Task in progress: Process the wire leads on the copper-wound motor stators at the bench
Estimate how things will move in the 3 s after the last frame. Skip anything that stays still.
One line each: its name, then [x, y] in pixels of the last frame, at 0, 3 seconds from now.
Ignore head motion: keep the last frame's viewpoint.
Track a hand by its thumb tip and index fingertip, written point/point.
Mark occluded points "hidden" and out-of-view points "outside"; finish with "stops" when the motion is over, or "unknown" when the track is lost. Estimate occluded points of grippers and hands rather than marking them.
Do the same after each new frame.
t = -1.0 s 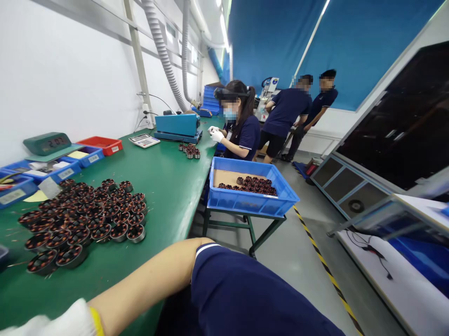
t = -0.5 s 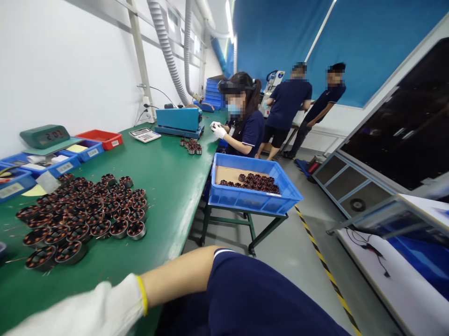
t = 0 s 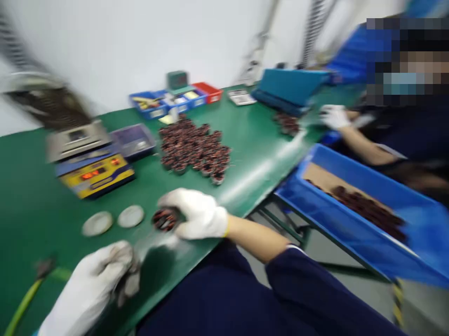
copper-wound motor stator: [166, 219] [57, 97]
left hand: [112, 252]/[115, 280] [73, 237]/[40, 228]
right hand: [185, 210]/[181, 186] [36, 102]/[62, 110]

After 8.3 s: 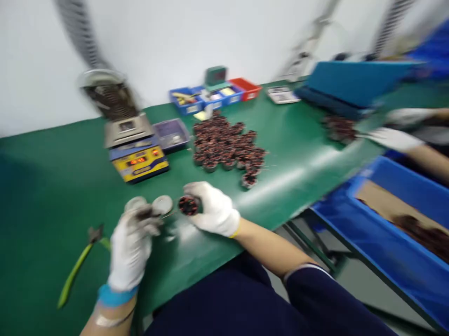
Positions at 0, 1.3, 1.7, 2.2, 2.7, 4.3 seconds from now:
copper-wound motor stator: [189, 204] [182, 228] [177, 201] [173, 199] [166, 197] [129, 136]
left hand: [147, 210]/[154, 205] [104, 218]/[107, 228] [201, 247]/[193, 250] [204, 245]/[197, 243] [204, 244]/[199, 240] [166, 221]/[158, 206]
right hand: [182, 209]/[180, 191] [185, 241]/[172, 218] [182, 211]/[169, 194] [175, 209]/[165, 194] [165, 200]/[155, 196] [115, 138]/[128, 135]

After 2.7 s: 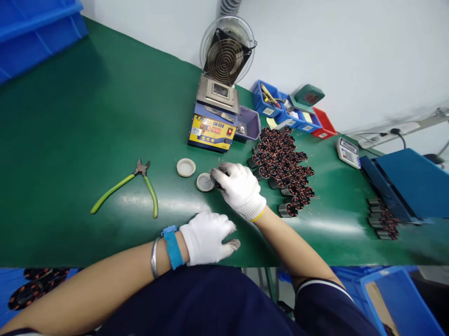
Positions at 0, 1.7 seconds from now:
copper-wound motor stator: [221, 177] [249, 106]
left hand: [238, 242]/[228, 233] [233, 205]/[227, 185]
right hand: [219, 179]/[211, 169] [243, 100]/[242, 102]

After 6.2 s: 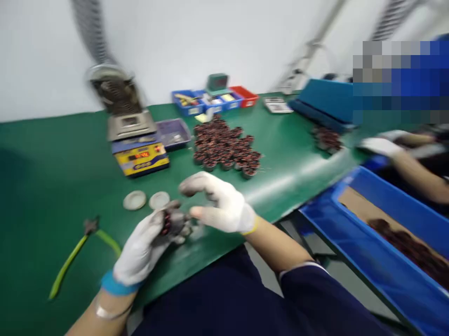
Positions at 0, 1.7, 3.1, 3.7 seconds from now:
copper-wound motor stator: hidden [164, 203] [103, 106] [111, 112]
right hand: [153, 227]/[152, 213] [167, 214]/[160, 195] [107, 113]/[106, 117] [101, 116]/[114, 116]

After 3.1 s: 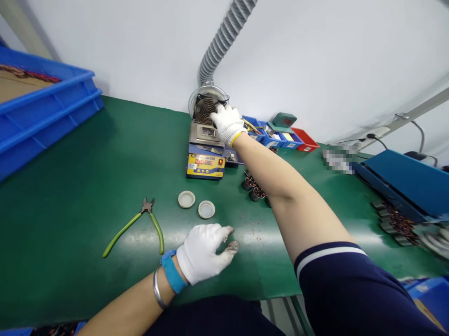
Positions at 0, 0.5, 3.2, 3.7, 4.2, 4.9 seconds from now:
copper-wound motor stator: hidden hidden [240, 250] [229, 248] [246, 255] [222, 222]
right hand: [218, 118]/[213, 120] [212, 118]/[218, 121] [249, 276]/[248, 242] [240, 229]/[240, 235] [247, 243]/[245, 245] [232, 240]/[233, 212]

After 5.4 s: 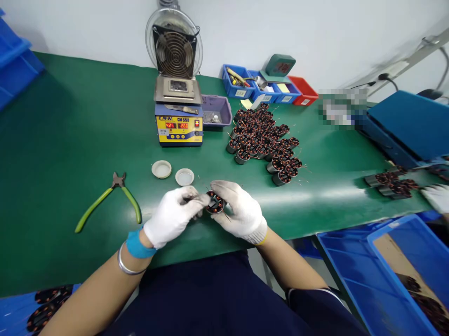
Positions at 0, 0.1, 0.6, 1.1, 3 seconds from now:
copper-wound motor stator: [215, 202] [214, 207] [224, 201] [215, 204] [182, 48]
left hand: [205, 193]/[195, 202] [182, 179]/[179, 185] [205, 200]/[196, 206] [196, 188]/[191, 198] [214, 212]/[190, 229]
right hand: [215, 210]/[210, 187] [217, 214]/[208, 194] [227, 207]/[221, 187] [219, 211]/[210, 191] [178, 59]/[177, 63]

